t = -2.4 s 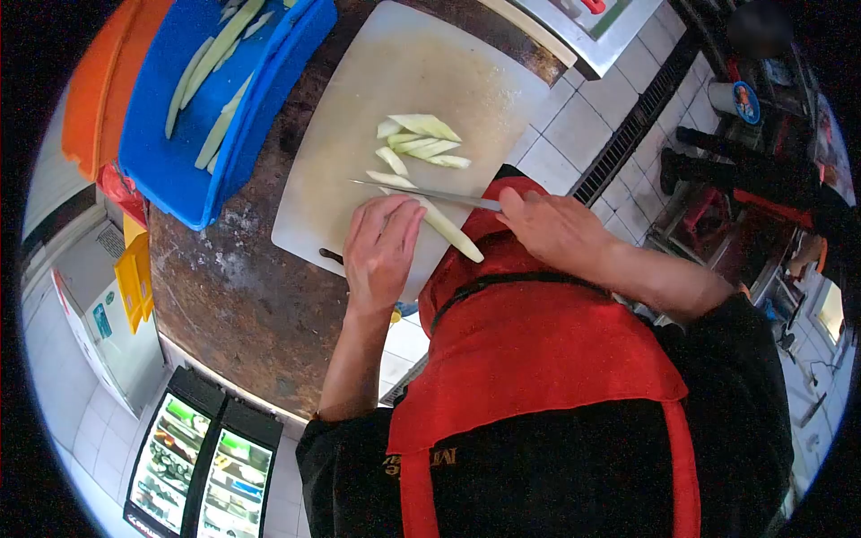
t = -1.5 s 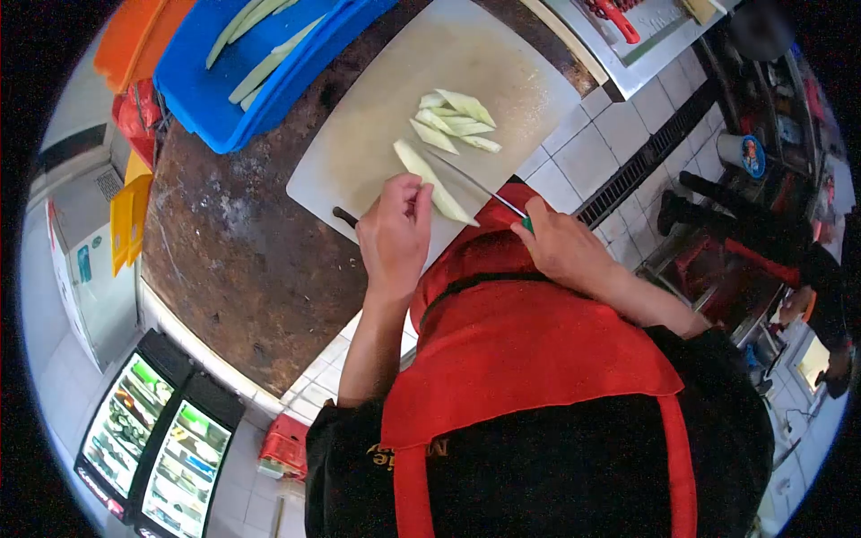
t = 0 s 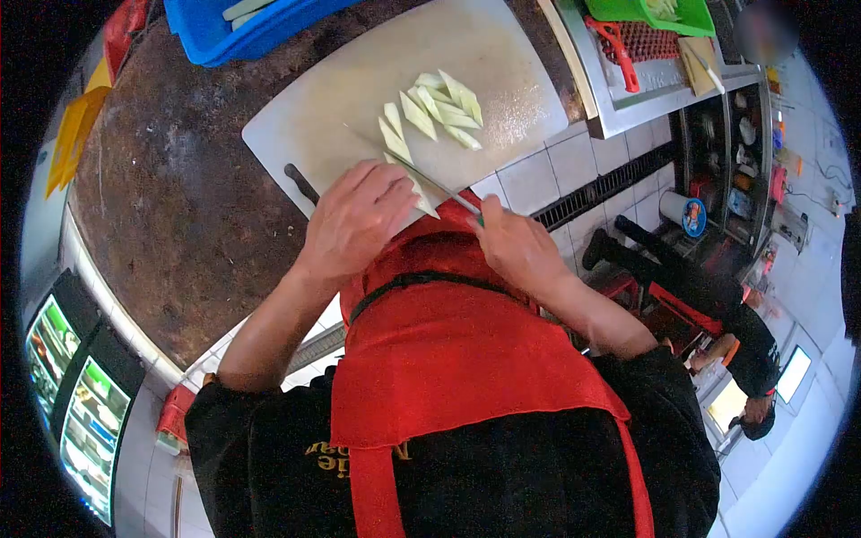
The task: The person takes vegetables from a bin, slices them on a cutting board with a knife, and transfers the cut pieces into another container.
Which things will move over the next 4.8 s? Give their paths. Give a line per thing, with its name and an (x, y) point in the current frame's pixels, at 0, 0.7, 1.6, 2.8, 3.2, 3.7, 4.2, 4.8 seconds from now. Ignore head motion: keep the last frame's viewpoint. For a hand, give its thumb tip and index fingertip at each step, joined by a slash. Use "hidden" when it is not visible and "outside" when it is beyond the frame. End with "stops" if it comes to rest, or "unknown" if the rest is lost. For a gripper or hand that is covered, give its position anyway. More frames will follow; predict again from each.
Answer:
green-handled kitchen knife: (437, 184) (441, 182) (436, 187) (455, 164) (453, 160) (438, 180) (433, 182) (440, 201)
pale green peeled cucumber strip: (409, 184) (399, 167) (407, 182) hidden hidden hidden hidden hidden
long pale green peeled cucumber strip: (250, 5) hidden hidden outside outside (353, 183) (356, 187) (398, 199)
left hand: (409, 207)/(407, 192) (416, 205)/(416, 189) (417, 210)/(418, 195) outside unknown
right hand: (474, 222)/(495, 218) (482, 220)/(502, 211) (481, 221)/(500, 208) (489, 212)/(505, 198) (481, 209)/(498, 197) (473, 229)/(488, 214) (467, 227)/(487, 219) (488, 254)/(505, 250)

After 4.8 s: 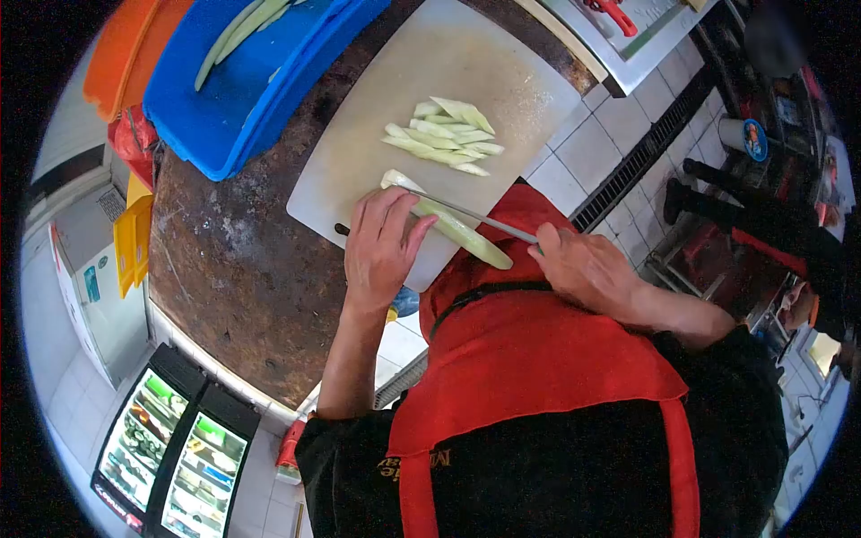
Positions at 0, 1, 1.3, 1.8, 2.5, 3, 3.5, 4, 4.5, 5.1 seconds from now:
green-handled kitchen knife: (479, 218) (459, 201) (475, 205) (455, 212) (456, 197) (472, 222) (471, 216) (453, 212) (478, 222) (465, 224)
long pale green peeled cucumber strip: (447, 222) (458, 230) (462, 232) (478, 240) (412, 223) (411, 218) (418, 229) (427, 236) (437, 241) (430, 232)
left hand: (428, 220)/(415, 196) (444, 225)/(436, 213) (446, 228)/(442, 220) (471, 257)/(480, 237) (411, 234)/(394, 226) (406, 228)/(390, 205) (409, 234)/(402, 218) (423, 240)/(413, 228) (438, 249)/(427, 240) (460, 255)/(451, 246)
right hand: (538, 256)/(554, 248) (512, 214)/(529, 201) (531, 215)/(548, 204) (515, 215)/(525, 201) (497, 229)/(510, 204) (508, 254)/(530, 243) (509, 242)/(526, 231) (495, 235)/(517, 219) (529, 249)/(547, 236) (505, 238)/(523, 225)

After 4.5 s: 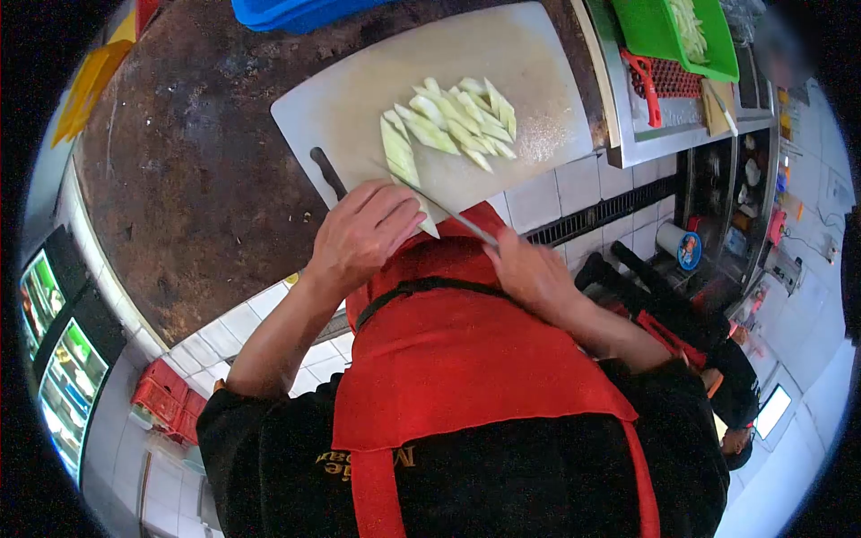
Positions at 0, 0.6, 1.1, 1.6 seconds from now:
long pale green peeled cucumber strip: (420, 213) (414, 200) (411, 197) (415, 205)
left hand: (415, 221)/(412, 206) (431, 236)/(431, 223) (424, 219)/(425, 210) (420, 225)/(426, 215)
right hand: (490, 257)/(510, 253) (475, 238)/(496, 234) (476, 240)/(496, 234) (494, 255)/(515, 246)

